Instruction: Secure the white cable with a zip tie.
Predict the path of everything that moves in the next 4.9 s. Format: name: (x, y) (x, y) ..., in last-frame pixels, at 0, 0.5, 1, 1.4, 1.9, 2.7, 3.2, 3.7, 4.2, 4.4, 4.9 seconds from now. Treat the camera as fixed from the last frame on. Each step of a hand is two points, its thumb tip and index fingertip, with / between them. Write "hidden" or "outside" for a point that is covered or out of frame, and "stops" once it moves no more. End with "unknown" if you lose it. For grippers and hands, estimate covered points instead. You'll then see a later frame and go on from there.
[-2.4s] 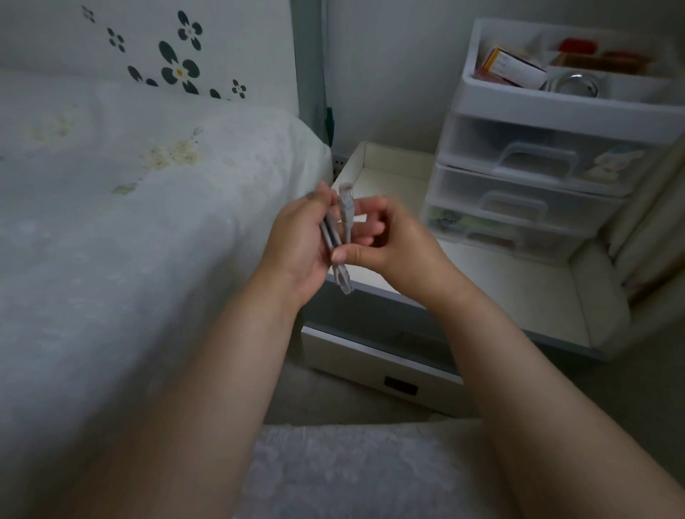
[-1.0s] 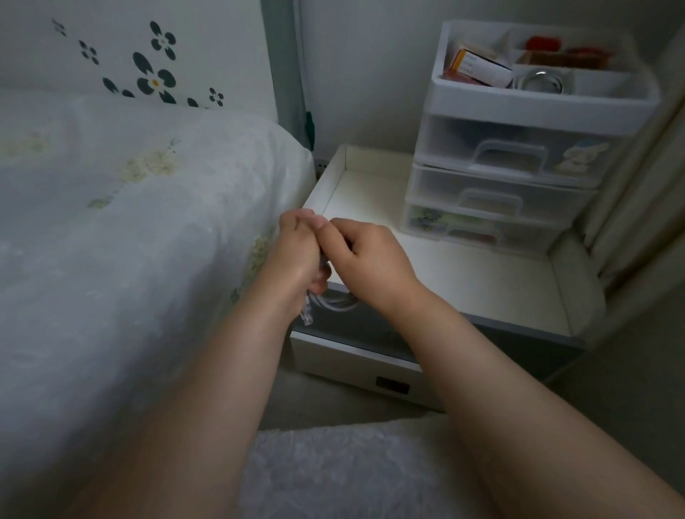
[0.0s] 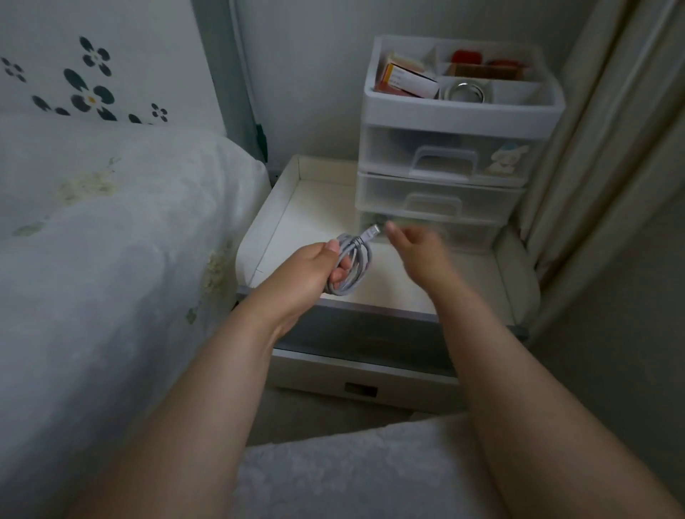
coiled white network cable: (350, 262) (347, 256) (319, 206) (314, 246) (317, 265) (320, 284) (324, 285) (316, 284) (298, 293) (296, 295) (282, 302)
thin white cable tie: hidden hidden (341, 221) hidden hidden (311, 242) (310, 244) (308, 251) hidden hidden hidden
left hand: (336, 236)/(351, 268) (336, 225)/(348, 254) (317, 209)/(329, 222) (300, 217)/(317, 242) (313, 248)/(317, 272) (311, 250)/(320, 268) (304, 244)/(321, 254) (312, 258)/(316, 245) (297, 262)/(304, 256) (297, 266)/(305, 266) (288, 267)/(296, 269)
right hand: (390, 228)/(392, 235) (447, 271)/(449, 263) (345, 222)/(330, 224) (309, 239)/(313, 234) (298, 281)/(321, 223) (304, 256)/(309, 246) (304, 245)/(310, 244) (309, 250)/(311, 249) (311, 259)/(307, 254) (305, 266)/(305, 260) (292, 264)/(292, 263)

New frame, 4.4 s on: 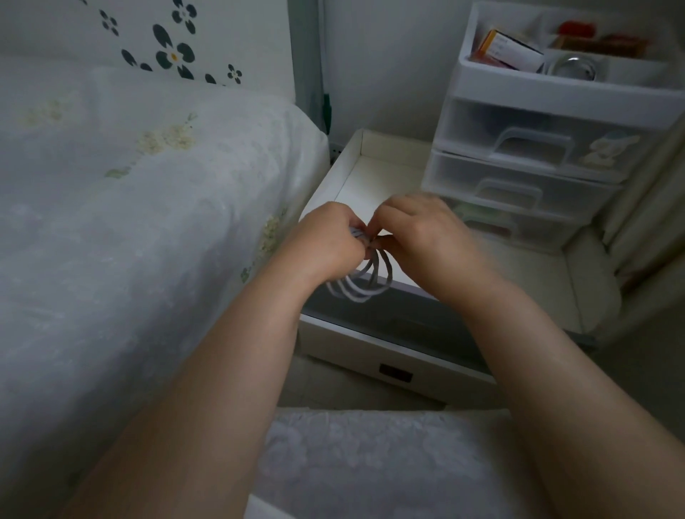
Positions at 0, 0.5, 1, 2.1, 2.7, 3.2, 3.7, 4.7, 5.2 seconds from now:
coiled white network cable: (362, 265) (349, 270) (335, 280) (353, 290) (356, 279) (376, 244) (369, 250) (338, 186) (369, 214)
left hand: (368, 236)/(373, 238) (359, 236)/(365, 240) (343, 251)/(342, 256) (364, 270)/(363, 265) (368, 255)/(367, 241) (365, 227)/(362, 210) (328, 190)/(382, 228) (317, 137)/(353, 143) (347, 168)/(371, 205)
right hand: (376, 237)/(375, 231) (365, 233)/(363, 233) (353, 244)/(357, 240) (378, 260)/(368, 253) (383, 256)/(370, 246) (376, 215)/(382, 225) (384, 231)/(380, 228) (367, 205)/(363, 232) (413, 230)/(406, 225)

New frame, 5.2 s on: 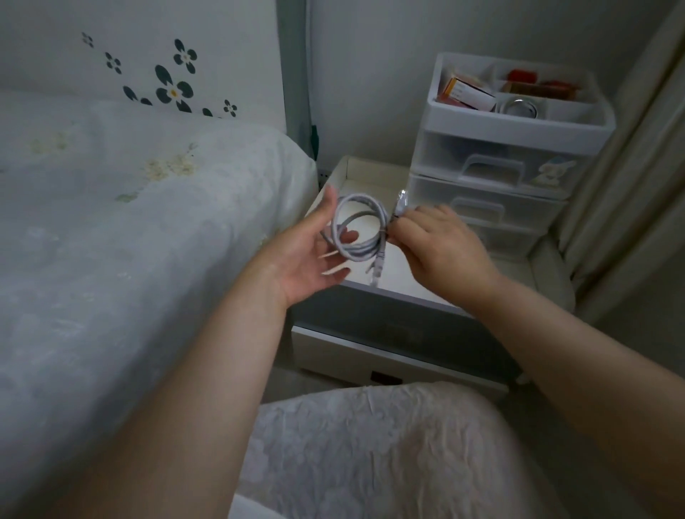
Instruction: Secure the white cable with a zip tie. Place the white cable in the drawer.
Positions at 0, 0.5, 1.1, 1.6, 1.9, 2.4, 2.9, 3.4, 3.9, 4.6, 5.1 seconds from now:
coiled white network cable: (360, 227) (367, 243) (385, 226) (387, 230) (399, 229) (415, 225) (397, 212) (385, 198) (437, 193) (459, 195) hidden
thin white cable tie: (386, 230) (398, 237) (412, 214) (420, 238) (433, 236) (426, 222) (420, 210) (405, 181) (453, 188) hidden hidden
left hand: (342, 189)/(360, 220) (357, 243)/(356, 217) (364, 242)/(380, 234) (367, 230)/(373, 196) (375, 228)/(389, 207) (394, 224)/(402, 200) (385, 213)/(380, 195) (380, 208)/(375, 199) (419, 196)/(429, 201) (429, 201)/(425, 208) (416, 202)/(413, 207)
right hand: (396, 239)/(390, 235) (404, 228)/(409, 240) (423, 210)/(417, 230) (428, 232)/(429, 249) (430, 241)/(443, 239) (435, 240)/(428, 242) (459, 197)/(465, 202) (472, 228)/(465, 221) (431, 217)/(428, 198) (459, 209)/(463, 204) (469, 194)/(479, 171)

